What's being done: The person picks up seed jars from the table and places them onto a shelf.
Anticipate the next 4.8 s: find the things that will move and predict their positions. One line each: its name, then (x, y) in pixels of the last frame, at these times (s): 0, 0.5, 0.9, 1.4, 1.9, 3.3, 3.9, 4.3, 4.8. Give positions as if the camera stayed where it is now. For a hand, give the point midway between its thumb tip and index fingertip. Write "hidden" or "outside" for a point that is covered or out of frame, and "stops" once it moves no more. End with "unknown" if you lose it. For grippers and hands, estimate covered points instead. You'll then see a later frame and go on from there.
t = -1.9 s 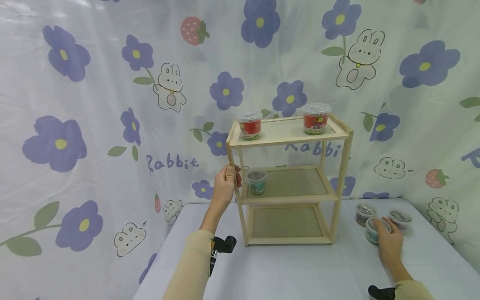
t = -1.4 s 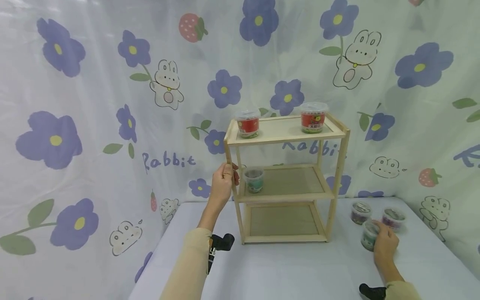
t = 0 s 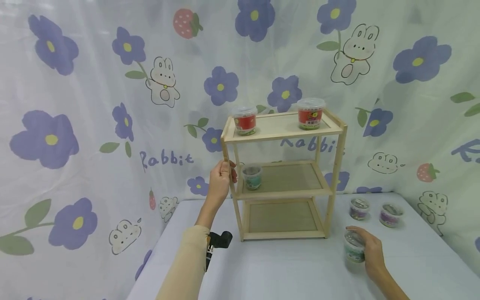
seed jar with teal label: (355, 247) (338, 233) (322, 207) (306, 176) (304, 170) stops
right hand: (348, 228) (329, 216) (313, 191) (298, 163) (299, 154) (302, 156) (300, 145) (299, 144) (323, 163)

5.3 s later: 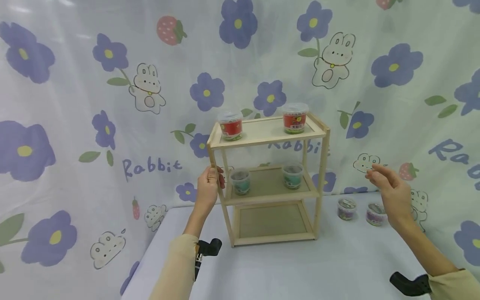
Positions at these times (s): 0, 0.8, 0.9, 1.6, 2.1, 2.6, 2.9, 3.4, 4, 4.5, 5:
seed jar with purple label: (377, 214) (377, 214) (377, 214) (369, 215) (364, 220) (361, 226) (353, 227) (338, 233) (311, 241) (280, 231) (258, 218)
right hand: (366, 170) (384, 191) (384, 195) (378, 204) (373, 209) (371, 216) (358, 217) (339, 220) (309, 227) (275, 219) (254, 207)

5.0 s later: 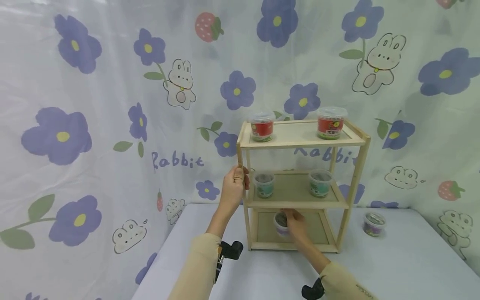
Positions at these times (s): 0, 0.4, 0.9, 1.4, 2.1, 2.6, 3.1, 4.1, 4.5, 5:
seed jar with purple label: (283, 223) (273, 224) (267, 222) stops
right hand: (276, 211) (267, 212) (261, 211) (259, 210) (258, 211) (272, 210) (284, 217) (332, 243) (357, 237) (380, 214)

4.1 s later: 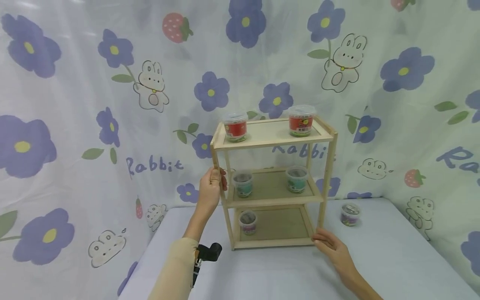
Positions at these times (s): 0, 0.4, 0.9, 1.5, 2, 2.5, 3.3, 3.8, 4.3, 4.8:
seed jar with purple label: (350, 214) (350, 214) (350, 214) (350, 214) (349, 214) (348, 214) (346, 220) (348, 233) (348, 253) (328, 262)
right hand: (310, 237) (333, 229) (353, 205) (354, 202) (352, 205) (345, 208) (345, 212) (348, 224) (344, 242) (322, 252)

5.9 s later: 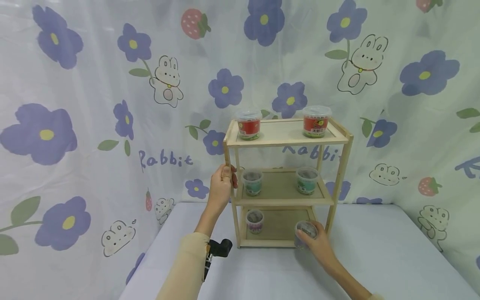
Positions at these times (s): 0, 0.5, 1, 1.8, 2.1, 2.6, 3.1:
seed jar with purple label: (305, 234) (300, 221) stops
right hand: (297, 227) (295, 214) (296, 213) (294, 214) (296, 214) (298, 210) unknown

